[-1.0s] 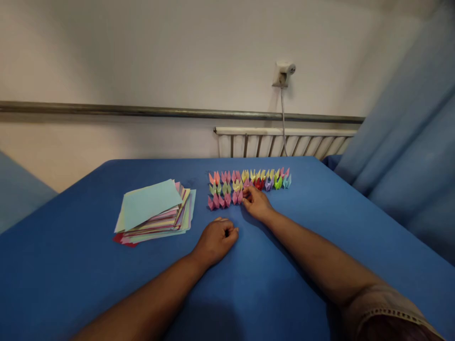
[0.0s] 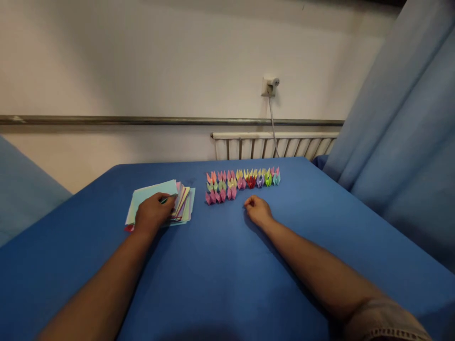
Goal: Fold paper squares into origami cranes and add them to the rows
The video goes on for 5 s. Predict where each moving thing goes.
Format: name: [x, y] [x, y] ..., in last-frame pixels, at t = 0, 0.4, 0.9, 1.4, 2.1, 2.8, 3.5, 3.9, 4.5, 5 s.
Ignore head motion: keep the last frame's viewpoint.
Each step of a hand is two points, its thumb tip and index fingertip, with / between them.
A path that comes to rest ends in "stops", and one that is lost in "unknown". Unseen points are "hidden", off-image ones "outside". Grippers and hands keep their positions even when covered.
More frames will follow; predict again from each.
light blue paper square: [152, 195] [154, 194] [161, 190] [240, 218] [240, 220] [242, 217] [237, 223] [239, 226] [234, 213] [235, 216]
left hand: [175, 197]/[171, 198] [167, 192]/[167, 196] [159, 187]/[156, 187] [231, 239]/[239, 245] [221, 220]/[226, 209] [228, 218]/[225, 217] [225, 223]/[223, 209] [234, 245]/[242, 228] [227, 226]/[227, 228] [226, 224]/[224, 224]
right hand: [248, 207]/[244, 208] [245, 212]/[240, 212] [245, 212]/[239, 212] [251, 189]/[244, 202] [246, 208]/[243, 204] [257, 185]/[247, 202] [245, 222]/[247, 214] [249, 224]/[245, 217] [251, 236]/[245, 223] [250, 226]/[256, 224]

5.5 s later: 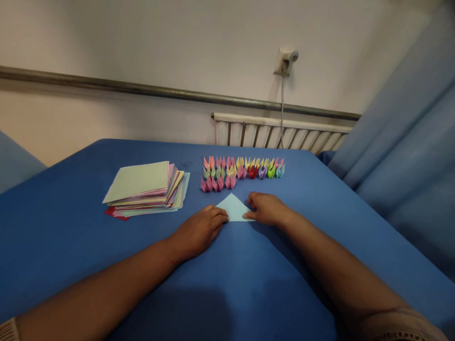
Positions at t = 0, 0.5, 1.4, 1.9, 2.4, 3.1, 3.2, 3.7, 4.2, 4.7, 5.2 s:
left hand: [223, 224]/[230, 222] [219, 217]/[218, 218] [223, 210]/[223, 211] [222, 210]/[224, 209] [221, 213]/[220, 205] [235, 241]/[236, 213] [242, 258]/[238, 221] [230, 253]/[219, 221] [236, 254]/[236, 218] [236, 256]/[233, 222] [230, 239]/[216, 219]
right hand: [243, 218]/[247, 206] [234, 214]/[244, 205] [235, 207]/[243, 215] [234, 209]/[240, 216] [236, 208]/[238, 205] [229, 238]/[222, 224] [229, 238]/[222, 223] [231, 237]/[225, 223] [257, 225]/[258, 225] [234, 234]/[229, 217] [233, 231]/[230, 214]

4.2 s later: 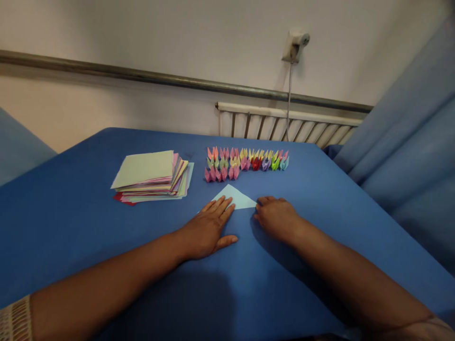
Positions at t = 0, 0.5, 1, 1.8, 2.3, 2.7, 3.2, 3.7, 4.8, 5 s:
light blue paper square: [232, 197] [228, 196] [229, 199] [231, 200] [229, 198] [228, 197] [225, 200] [226, 191] [233, 201] [239, 209]
left hand: [237, 241]/[238, 208] [237, 242]/[234, 211] [231, 226]/[218, 207] [234, 230]/[225, 196] unknown
right hand: [258, 215]/[259, 214] [235, 222]/[231, 206] [235, 219]/[232, 203] [235, 217]/[248, 193] [231, 224]/[237, 197] [227, 213]/[228, 193] [231, 205]/[234, 189] [229, 206]/[226, 191] [244, 184]/[239, 188] [243, 187]/[242, 178]

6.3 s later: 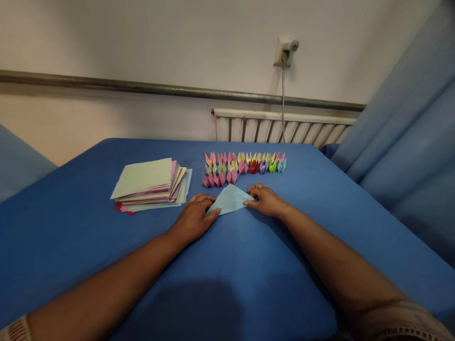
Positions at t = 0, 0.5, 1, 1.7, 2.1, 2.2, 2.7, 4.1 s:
light blue paper square: [231, 200] [229, 201] [231, 203] [227, 204] [229, 211] [228, 213] [230, 219] [224, 200]
left hand: [220, 211]/[216, 213] [217, 213]/[221, 204] [222, 215]/[220, 216] [221, 205]/[220, 209] [226, 211]/[227, 206] [226, 210]/[226, 211] [227, 215]/[220, 217] [209, 206]/[209, 195]
right hand: [245, 204]/[251, 204] [239, 204]/[246, 194] [238, 210]/[247, 199] [235, 209]/[237, 202] [232, 209]/[236, 213] [231, 212]/[235, 214] [233, 214]/[233, 215] [229, 225]/[222, 215]

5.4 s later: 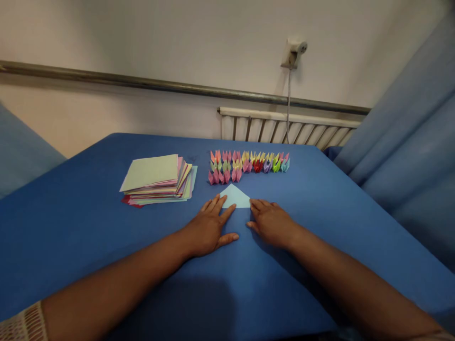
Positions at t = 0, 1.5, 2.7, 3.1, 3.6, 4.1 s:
light blue paper square: [234, 198] [231, 196] [226, 202] stops
left hand: [238, 238]/[236, 207] [232, 227]/[227, 199] [222, 197]/[222, 199] [223, 198]/[220, 204] stops
right hand: [248, 222]/[248, 208] [232, 202]/[238, 188] [230, 199]/[235, 203] stops

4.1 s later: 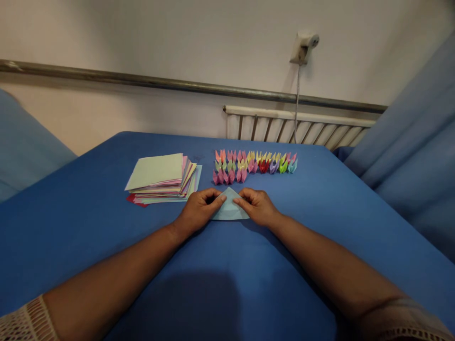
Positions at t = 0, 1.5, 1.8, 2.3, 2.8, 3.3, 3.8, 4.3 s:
light blue paper square: [229, 207] [227, 204] [229, 203] [223, 204] [218, 203] [219, 206] [225, 200] [227, 199]
left hand: [227, 198]/[224, 204] [220, 201]/[215, 201] [220, 201]/[217, 201] [221, 200]/[217, 200] [246, 247]/[239, 208] [211, 259]/[203, 220] [234, 216]/[228, 194] [226, 210]/[222, 183]
right hand: [234, 201]/[240, 206] [230, 238]/[237, 209] [246, 229]/[257, 208] [217, 225]/[223, 198] [224, 226]/[226, 201] [218, 226]/[227, 198] [221, 225]/[227, 198] [233, 220]/[235, 188]

